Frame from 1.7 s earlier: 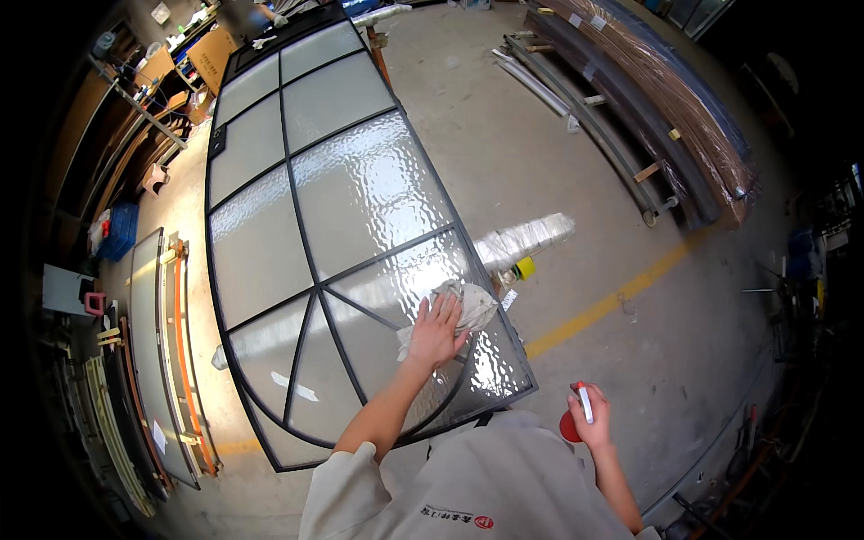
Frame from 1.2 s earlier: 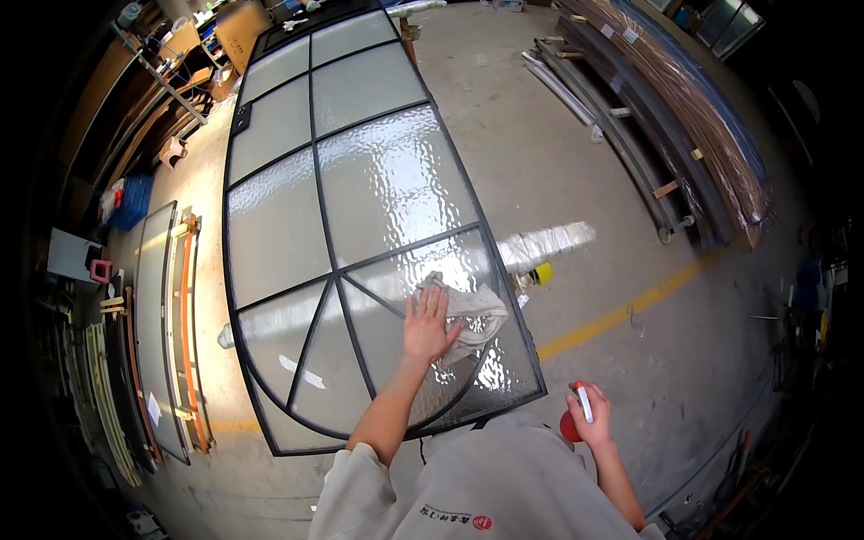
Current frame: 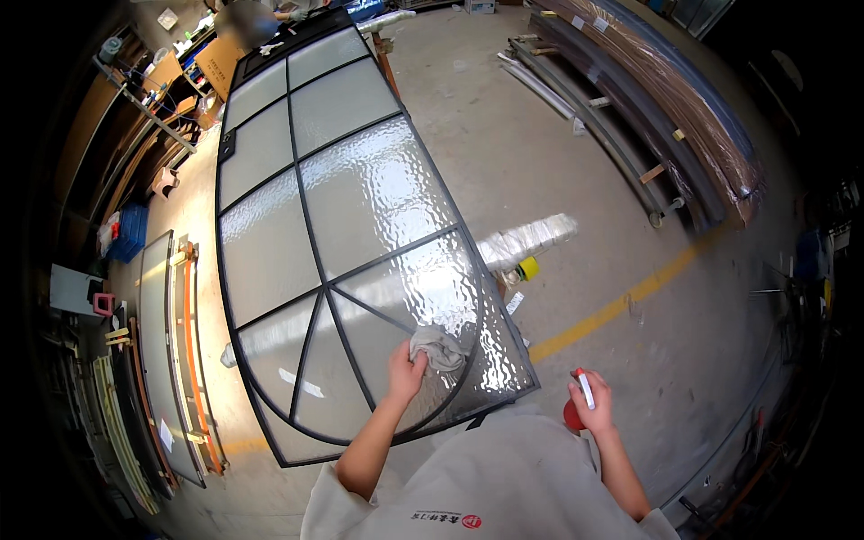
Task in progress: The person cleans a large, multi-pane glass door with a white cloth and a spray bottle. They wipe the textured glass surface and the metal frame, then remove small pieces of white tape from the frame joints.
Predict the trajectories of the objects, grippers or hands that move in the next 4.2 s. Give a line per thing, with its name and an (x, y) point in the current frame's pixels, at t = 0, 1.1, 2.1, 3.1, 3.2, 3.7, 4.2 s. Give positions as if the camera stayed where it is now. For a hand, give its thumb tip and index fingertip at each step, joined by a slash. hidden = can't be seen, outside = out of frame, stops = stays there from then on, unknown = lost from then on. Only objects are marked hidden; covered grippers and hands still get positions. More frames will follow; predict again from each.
white cloth: (437, 350) (475, 261) (491, 353) (342, 447) (365, 431) (423, 399) (307, 433)
red spray bottle: (578, 406) (578, 403) (601, 407) (614, 401) (610, 405) (561, 446) (454, 495)
left hand: (437, 360)/(431, 351) (483, 293)/(479, 287) (473, 352)/(472, 340) (347, 459)/(334, 446) (377, 444)/(367, 431) (427, 424)/(428, 413) (309, 451)/(305, 444)
right hand: (572, 387)/(576, 375) (572, 386)/(574, 374) (597, 389)/(601, 377) (610, 383)/(611, 373) (606, 387)/(608, 377) (559, 427)/(561, 418) (443, 479)/(446, 469)

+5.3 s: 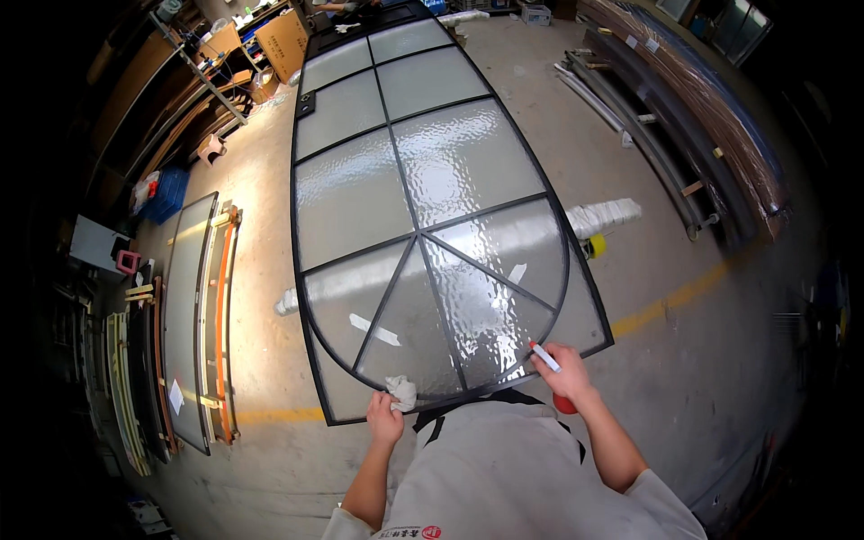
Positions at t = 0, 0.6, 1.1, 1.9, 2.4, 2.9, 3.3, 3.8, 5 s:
white cloth: (401, 393) (410, 266) (483, 321) (501, 300) (507, 333) (452, 254) (501, 331) (551, 338) (453, 408)
red spray bottle: (558, 382) (549, 403) (563, 430) (579, 423) (571, 415) (575, 416) (566, 424) (574, 428) (604, 361)
left hand: (395, 411)/(395, 403) (401, 286)/(405, 268) (469, 339)/(475, 325) (478, 309)/(484, 299) (487, 351)/(492, 340) (444, 283)/(445, 275) (474, 336)/(480, 328) (529, 349)/(529, 340) (434, 400)/(442, 408)
right hand: (535, 360)/(543, 360) (538, 376)/(542, 372) (564, 402)/(566, 400) (587, 395)/(587, 395) (575, 386)/(578, 385) (573, 389)/(577, 386) (567, 396)/(570, 392) (575, 403)/(579, 399) (601, 337)/(601, 327)

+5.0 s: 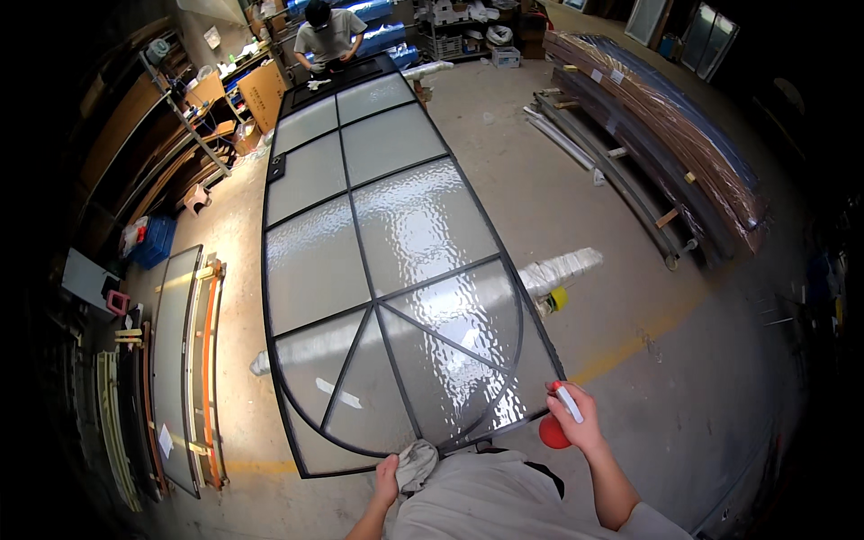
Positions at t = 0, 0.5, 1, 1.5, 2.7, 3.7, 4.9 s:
white cloth: (417, 464) (323, 499) (236, 516) outside hidden hidden hidden
red spray bottle: (558, 421) (441, 414) (392, 471) (384, 507) (526, 467) (538, 467) hidden
left hand: (398, 457)/(408, 464) (426, 530)/(424, 529) (245, 500)/(249, 491) outside outside (333, 533)/(329, 527) (344, 404)/(351, 398)
right hand: (550, 400)/(552, 389) (430, 405)/(429, 384) (354, 466)/(366, 437) (353, 513)/(371, 492) (521, 479)/(525, 474) (521, 491)/(525, 489) (566, 344)/(572, 357)

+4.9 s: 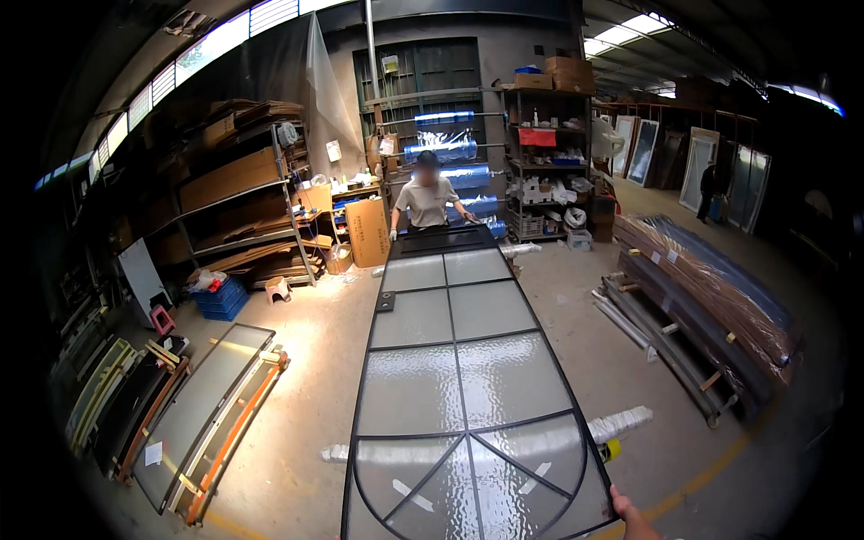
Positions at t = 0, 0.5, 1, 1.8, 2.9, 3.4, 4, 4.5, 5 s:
black-framed glass door: (460, 382) (463, 383) (470, 376) (531, 301) (422, 338) (428, 322) (439, 364) (474, 381) (468, 385)
long white tape strip: (413, 495) (415, 494) (412, 487) (548, 445) hidden (480, 461) (505, 465) (558, 476) (550, 482)
long white tape strip: (535, 478) (536, 477) (539, 479) (659, 349) hidden (350, 401) (377, 469) (430, 495) (423, 501)
small white tape piece: hidden hidden hidden hidden hidden (427, 531) hidden hidden outside
small white tape piece: hidden hidden hidden hidden hidden (510, 495) (543, 487) (593, 493) (586, 500)
left hand: (419, 500)/(423, 498) (409, 490)/(413, 487) (376, 494)/(378, 492) (511, 517)/(511, 518) (426, 513)/(391, 439) (291, 495)/(270, 476) (326, 506)/(335, 502) (375, 538)/(390, 532) outside
right hand: (614, 486)/(617, 500) (611, 485)/(613, 501) (615, 491)/(614, 510) (786, 305)/(800, 332) (575, 408)/(573, 416) (523, 499)/(505, 513) (572, 488)/(573, 508) (619, 487)/(626, 502) (620, 490)/(632, 504)

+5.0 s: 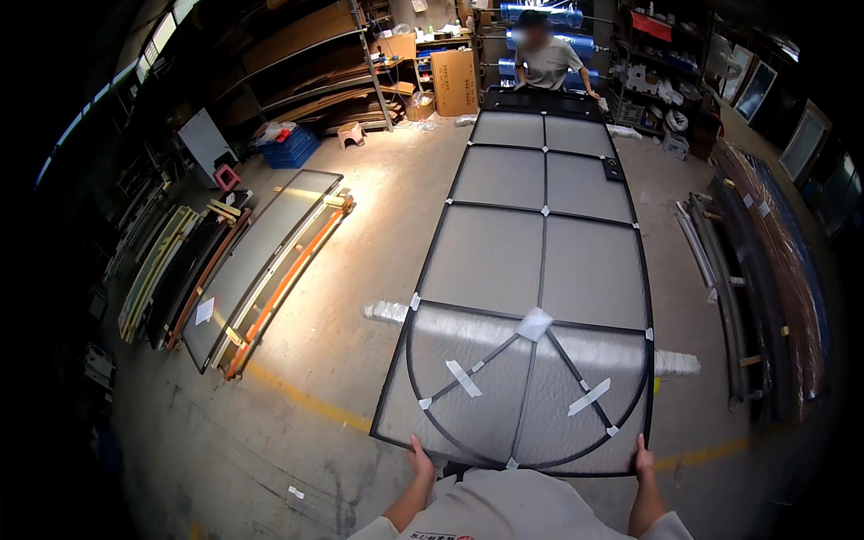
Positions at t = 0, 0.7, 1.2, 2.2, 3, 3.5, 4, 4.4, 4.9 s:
white cloth: hidden (438, 440) (462, 423) (441, 435) (409, 430) (392, 416) (424, 413) (430, 422) (437, 432)
left hand: (414, 434)/(421, 438) (443, 409)/(439, 412) (473, 414)/(482, 403) (456, 460)/(463, 452) (417, 453)/(424, 447) (409, 434)/(416, 428) (438, 375)/(444, 361) (451, 411)/(451, 410) (495, 468)/(504, 454)
right hand: (642, 435)/(643, 453) (646, 447)/(651, 459) (565, 520)/(555, 527) (559, 474)/(563, 479) (481, 510)/(489, 511) outside outside (516, 499)/(528, 494) (519, 467)/(524, 467)

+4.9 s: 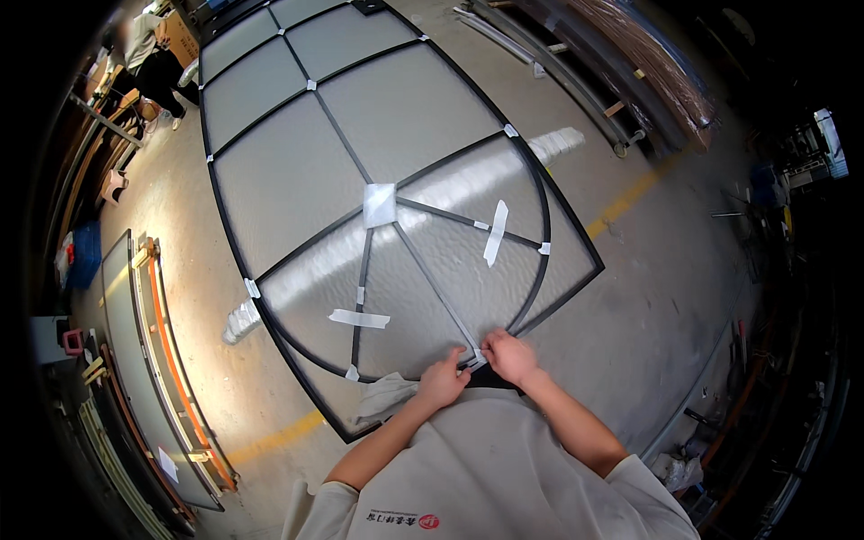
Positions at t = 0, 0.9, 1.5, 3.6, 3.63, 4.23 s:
long white tape strip: (495, 232) (495, 232) (495, 232) (485, 254) (486, 269) (413, 349)
small white tape piece: (479, 355) hidden hidden (451, 364) (448, 360) hidden
left hand: (465, 373)/(459, 352) (475, 365)/(468, 358) (465, 366)/(463, 359) (446, 372)/(441, 372) (444, 370)/(438, 369) (399, 367)/(397, 367)
right hand: (484, 353)/(487, 349) (535, 253)/(533, 247) (550, 250)/(550, 248) (489, 259)/(476, 245) (488, 273)/(476, 258) (462, 314)/(463, 306)

